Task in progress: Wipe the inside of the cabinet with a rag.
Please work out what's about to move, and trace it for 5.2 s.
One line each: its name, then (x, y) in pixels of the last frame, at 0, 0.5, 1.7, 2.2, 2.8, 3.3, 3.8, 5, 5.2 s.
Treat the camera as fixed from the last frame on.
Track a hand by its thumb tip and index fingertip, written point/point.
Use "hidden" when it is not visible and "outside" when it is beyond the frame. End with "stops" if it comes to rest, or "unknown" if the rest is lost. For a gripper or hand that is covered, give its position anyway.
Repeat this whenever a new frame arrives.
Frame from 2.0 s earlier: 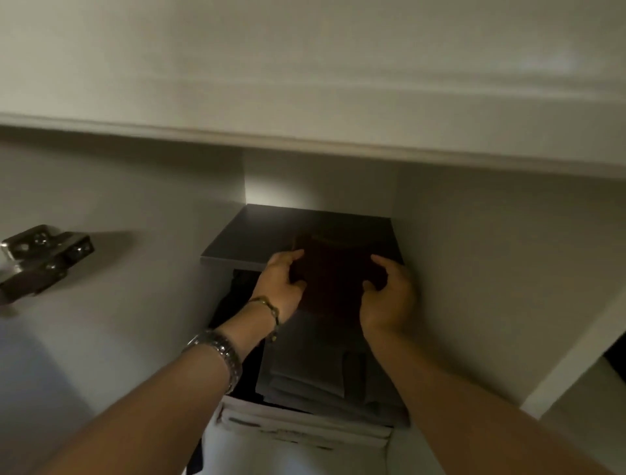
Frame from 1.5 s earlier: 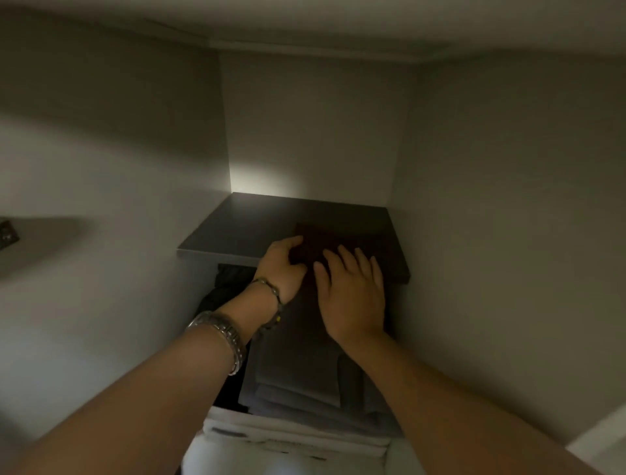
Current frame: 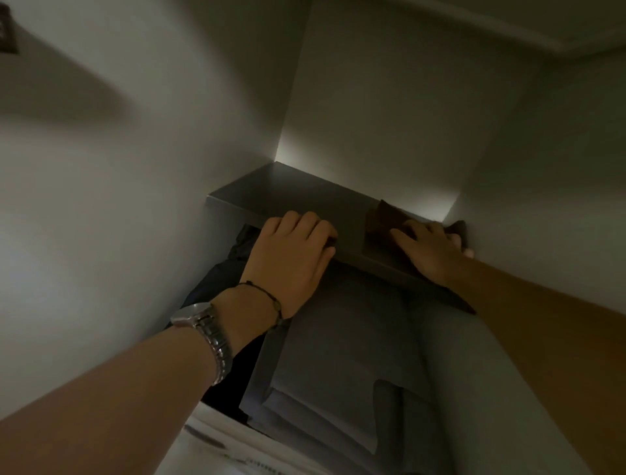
dark brown rag: (403, 227) (401, 216) (370, 209) (370, 223) (315, 205) (317, 190) (328, 184) (262, 171) (252, 174)
left hand: (329, 246)/(323, 241) (329, 242)/(326, 235) (326, 247)/(329, 236) (298, 247)/(300, 241) (262, 231)/(259, 212) (268, 224)/(255, 212) (263, 217)/(254, 217) (266, 227)/(256, 222) (263, 229)/(260, 224)
right hand: (391, 229)/(404, 218) (390, 215)/(398, 211) (352, 212)/(370, 200) (345, 229)/(364, 214) (297, 208)/(318, 196) (303, 190)/(322, 181) (310, 183)/(328, 177) (236, 182)/(253, 172) (237, 187)/(252, 170)

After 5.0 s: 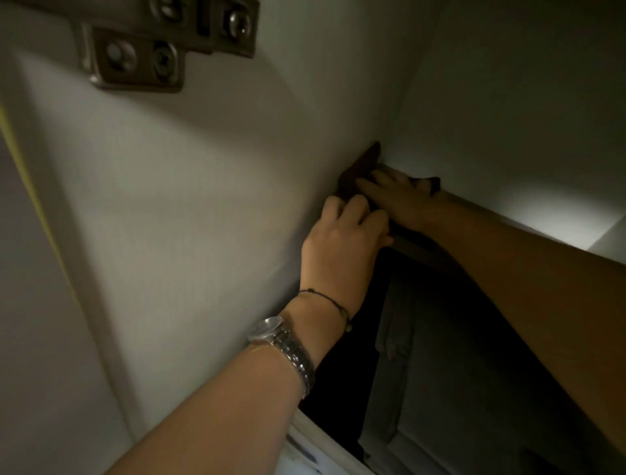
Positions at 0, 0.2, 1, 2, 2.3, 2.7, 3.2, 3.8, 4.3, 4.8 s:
dark brown rag: (374, 176) (365, 179) (388, 236) (406, 264) (411, 275) (420, 415) hidden hidden hidden hidden
left hand: (383, 240)/(373, 234) (386, 244)/(377, 237) (365, 249)/(339, 220) (352, 281)/(345, 252) (350, 285)/(343, 254) (303, 322)/(288, 301) unknown
right hand: (350, 188)/(358, 175) (350, 193)/(362, 175) (413, 219)/(398, 206) (422, 271)/(428, 218) (415, 265)/(421, 216) (459, 397)/(439, 247) unknown

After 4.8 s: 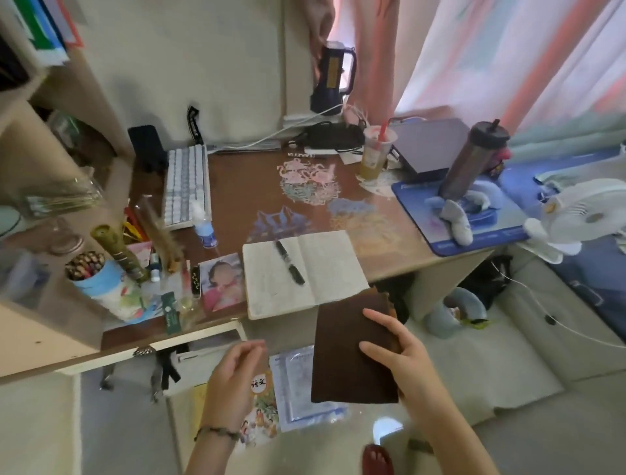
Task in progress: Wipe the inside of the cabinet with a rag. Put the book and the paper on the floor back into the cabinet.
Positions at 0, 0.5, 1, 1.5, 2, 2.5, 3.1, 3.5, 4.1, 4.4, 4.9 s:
dark brown rag: (354, 350) (450, 308) (440, 295) (425, 249) (406, 232) (404, 236) (409, 230) stops
left hand: (258, 346)/(267, 343) (360, 327)/(367, 324) (368, 288)/(376, 288) (368, 253)/(375, 253) (383, 224)/(388, 222) (380, 228)/(383, 227) (342, 303)/(345, 304) (314, 378)/(320, 378) (361, 424)/(361, 420) (347, 423)/(340, 416) (282, 406)/(287, 407)
right hand: (360, 346)/(362, 314) (463, 299)/(463, 272) (451, 290)/(455, 262) (434, 242)/(433, 219) (417, 226)/(411, 205) (426, 226)/(424, 213) (418, 290)/(415, 277) (419, 352)/(414, 332) (449, 390)/(437, 370) (437, 398)/(428, 376) (374, 408)/(375, 388)

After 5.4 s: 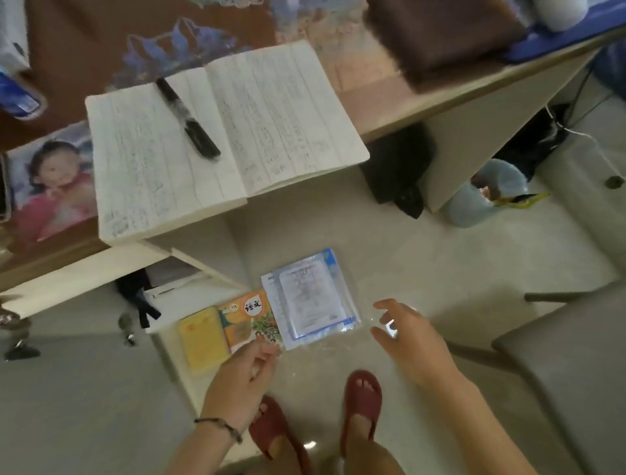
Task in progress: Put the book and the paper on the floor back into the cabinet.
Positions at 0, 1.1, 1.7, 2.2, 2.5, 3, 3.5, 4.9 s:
stack of clear plastic document folders: (313, 297) (313, 297) (313, 297) (313, 300) (311, 300) (314, 301) (315, 301) (270, 353)
left hand: (277, 351)/(283, 353) (289, 308)/(292, 309) (290, 311)/(290, 301) (293, 312)/(287, 296) (295, 310)/(289, 294) (302, 308)/(292, 292) (298, 304)/(293, 292) (240, 350)/(221, 332)
right hand: (372, 324)/(371, 299) (337, 301)/(338, 286) (337, 301)/(344, 284) (337, 299)/(348, 281) (334, 299)/(343, 279) (333, 304)/(346, 278) (336, 305)/(345, 278) (292, 342)/(286, 317)

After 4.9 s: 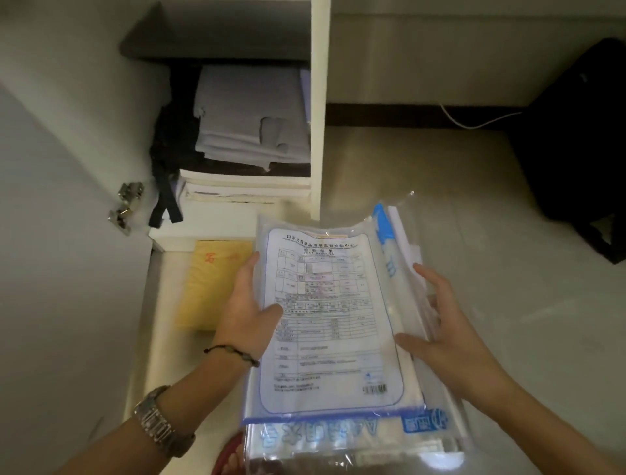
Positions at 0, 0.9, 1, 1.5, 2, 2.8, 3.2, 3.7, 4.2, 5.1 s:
stack of clear plastic document folders: (342, 333) (215, 228) (212, 210) (198, 122) (197, 89) (208, 71) (203, 67) (196, 52) (197, 45) (197, 36)
left hand: (279, 303)/(262, 250) (134, 198)/(98, 138) (128, 174)/(92, 113) (119, 100)/(86, 25) (132, 71)/(105, 18) (155, 43)/(147, 23) (181, 108)/(182, 73) (181, 91)/(180, 69) (175, 89)/(177, 62) (151, 67)/(153, 55)
right hand: (393, 336)/(412, 268) (262, 225)/(273, 149) (260, 205)/(270, 129) (232, 113)/(251, 39) (232, 78)/(245, 16) (235, 65)/(260, 22) (235, 63)/(263, 18) (187, 79)/(198, 34) (199, 76)/(202, 54) (194, 61)/(204, 40)

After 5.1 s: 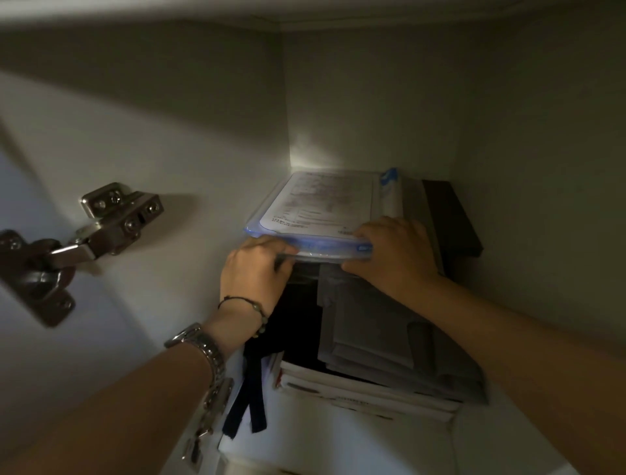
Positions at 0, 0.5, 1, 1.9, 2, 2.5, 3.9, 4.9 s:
left hand: (288, 259)/(293, 246) (294, 295)/(300, 281) (358, 471)/(355, 449) outside outside outside outside outside
right hand: (340, 257)/(352, 232) (373, 291)/(371, 282) outside outside outside outside outside outside

